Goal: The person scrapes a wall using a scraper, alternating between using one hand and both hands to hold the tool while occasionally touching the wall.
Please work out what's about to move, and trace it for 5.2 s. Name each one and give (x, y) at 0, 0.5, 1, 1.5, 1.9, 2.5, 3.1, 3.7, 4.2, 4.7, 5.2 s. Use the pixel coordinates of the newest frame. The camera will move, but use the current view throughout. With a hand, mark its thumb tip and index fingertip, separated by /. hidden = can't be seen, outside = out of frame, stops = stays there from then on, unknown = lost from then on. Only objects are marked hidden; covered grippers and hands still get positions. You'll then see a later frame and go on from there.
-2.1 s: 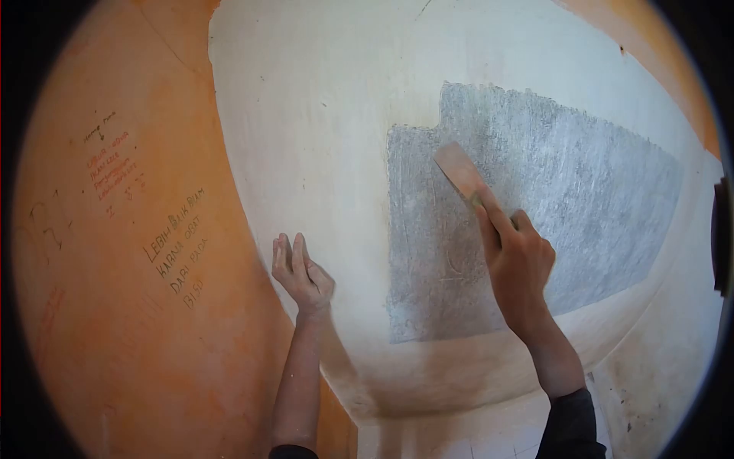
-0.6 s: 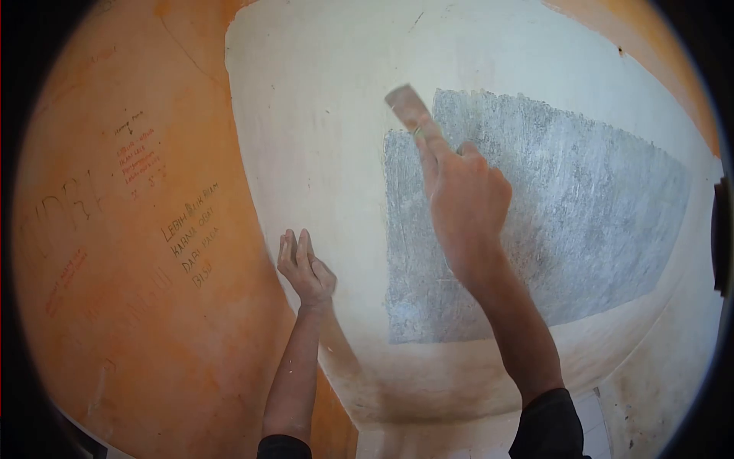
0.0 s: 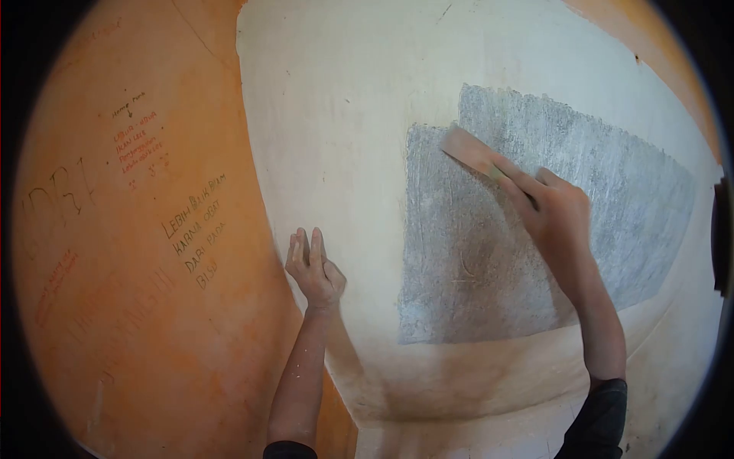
metal scraper with green handle: (489, 171) (487, 181) (482, 186) (468, 208) (442, 160) (448, 195) (441, 122) (466, 176) (451, 105) (468, 131) (459, 176)
right hand: (504, 181)/(504, 164) (493, 186)/(489, 160) (489, 198)/(493, 178) (468, 210)/(454, 226) (455, 157)/(434, 192) (465, 184)/(436, 208) (458, 109)/(431, 127) (478, 167)/(459, 191) (464, 90)/(447, 115) (483, 121)/(463, 148) (473, 171)/(452, 201)

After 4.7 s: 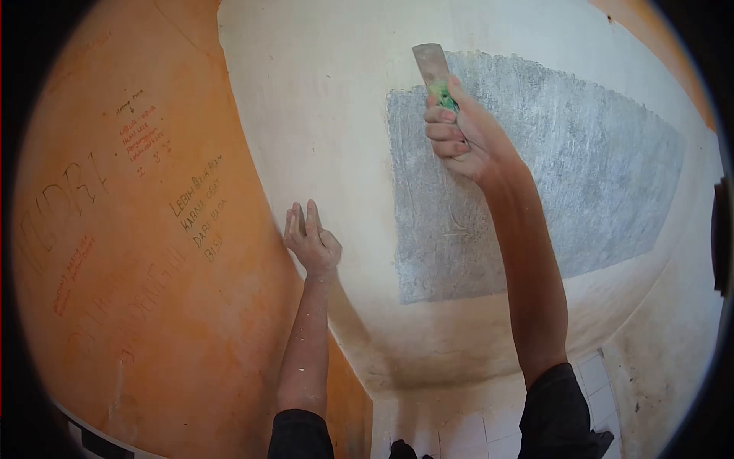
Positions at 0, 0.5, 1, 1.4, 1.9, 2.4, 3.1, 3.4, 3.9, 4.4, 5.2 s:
metal scraper with green handle: (439, 91) (436, 132) (430, 305) (425, 292) (425, 311) (420, 294) (418, 271) (428, 266) (420, 154) (413, 114) (427, 117)
left hand: (316, 231)/(309, 203) (316, 230)/(310, 202) (320, 243)/(310, 220) (335, 248)/(316, 229) (361, 277)/(339, 256) (368, 289)/(345, 270) (422, 289)/(403, 270) (429, 286)/(415, 263) (425, 176)/(408, 152) (422, 131)/(398, 121) (439, 132)/(418, 125)
right hand: (453, 81)/(436, 106) (449, 126)/(432, 155) (437, 305)/(424, 323) (433, 293)/(422, 312) (431, 309)/(425, 329) (428, 292)/(416, 311) (423, 281)/(408, 289) (455, 267)/(444, 267) (518, 261)/(544, 249) (514, 265)/(542, 252) (513, 273)/(538, 255)

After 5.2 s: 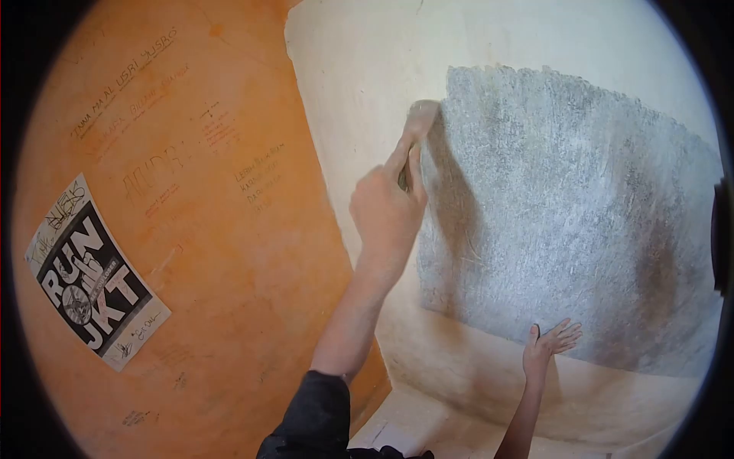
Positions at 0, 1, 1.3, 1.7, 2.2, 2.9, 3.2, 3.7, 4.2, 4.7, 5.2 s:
metal scraper with green handle: (411, 140) (405, 134) (411, 141) (396, 136) (393, 114) (397, 143) (396, 185) (397, 153) (394, 138) (383, 142) (400, 148)
left hand: (414, 156)/(407, 146) (405, 140)/(401, 127) (410, 155)/(405, 143) (394, 145)/(395, 132) (395, 123)/(391, 111) (399, 158)/(397, 145) (391, 193)/(390, 184) (397, 168)/(396, 155) (388, 144)/(388, 134) (381, 153)/(378, 150) (395, 154)/(394, 141)

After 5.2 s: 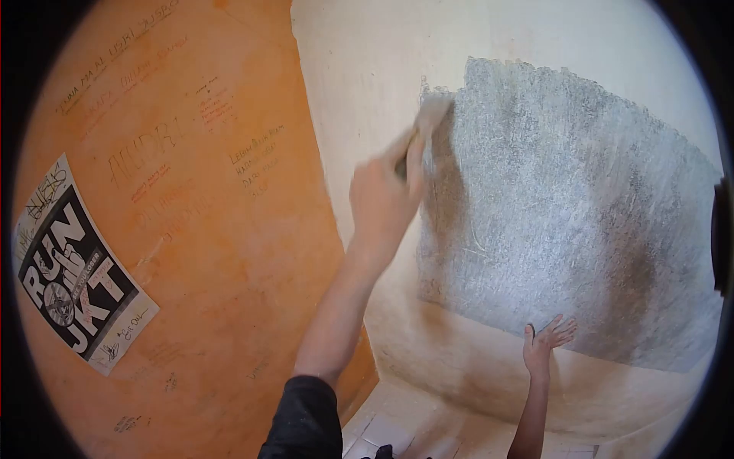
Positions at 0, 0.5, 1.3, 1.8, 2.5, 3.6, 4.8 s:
metal scraper with green handle: (419, 133) (418, 140) (407, 136) (410, 110) (415, 134) (408, 126) (423, 81)
left hand: (416, 139)/(411, 126) (417, 141)/(413, 129) (407, 144)/(401, 136) (408, 118)/(401, 112) (413, 147)/(407, 136) (406, 140)/(404, 130) (423, 96)/(418, 86)

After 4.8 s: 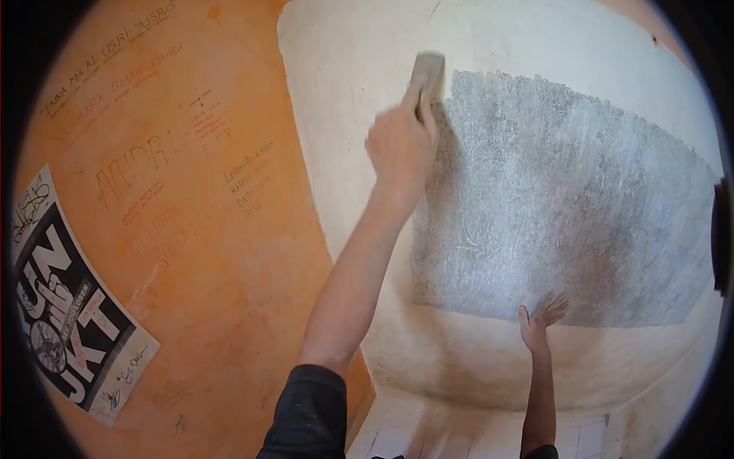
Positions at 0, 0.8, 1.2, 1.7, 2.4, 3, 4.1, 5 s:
metal scraper with green handle: (421, 93) (440, 127) (429, 77) (438, 146) (447, 57) (450, 103) (448, 126) (454, 110)
left hand: (423, 107)/(414, 98) (442, 136)/(431, 127) (437, 88)/(424, 84) (442, 157)/(431, 150) (455, 64)/(444, 68) (459, 111)/(445, 112) (453, 133)/(441, 131) (460, 127)/(454, 122)

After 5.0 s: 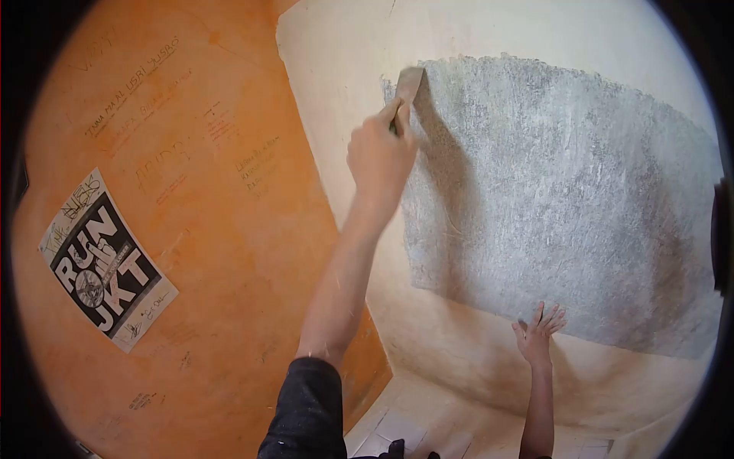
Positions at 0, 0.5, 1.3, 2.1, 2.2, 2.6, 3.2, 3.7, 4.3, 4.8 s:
metal scraper with green handle: (401, 102) (390, 67) (379, 96) (387, 134) (385, 110) (370, 103) (373, 138) (374, 106) (370, 122) (367, 125)
left hand: (404, 118)/(406, 113) (397, 78)/(394, 77) (382, 102)/(382, 99) (387, 144)/(387, 139) (387, 119)/(385, 113) (370, 110)/(368, 106) (372, 136)/(374, 137) (379, 126)/(379, 122) (365, 122)/(366, 117) (367, 133)/(368, 126)

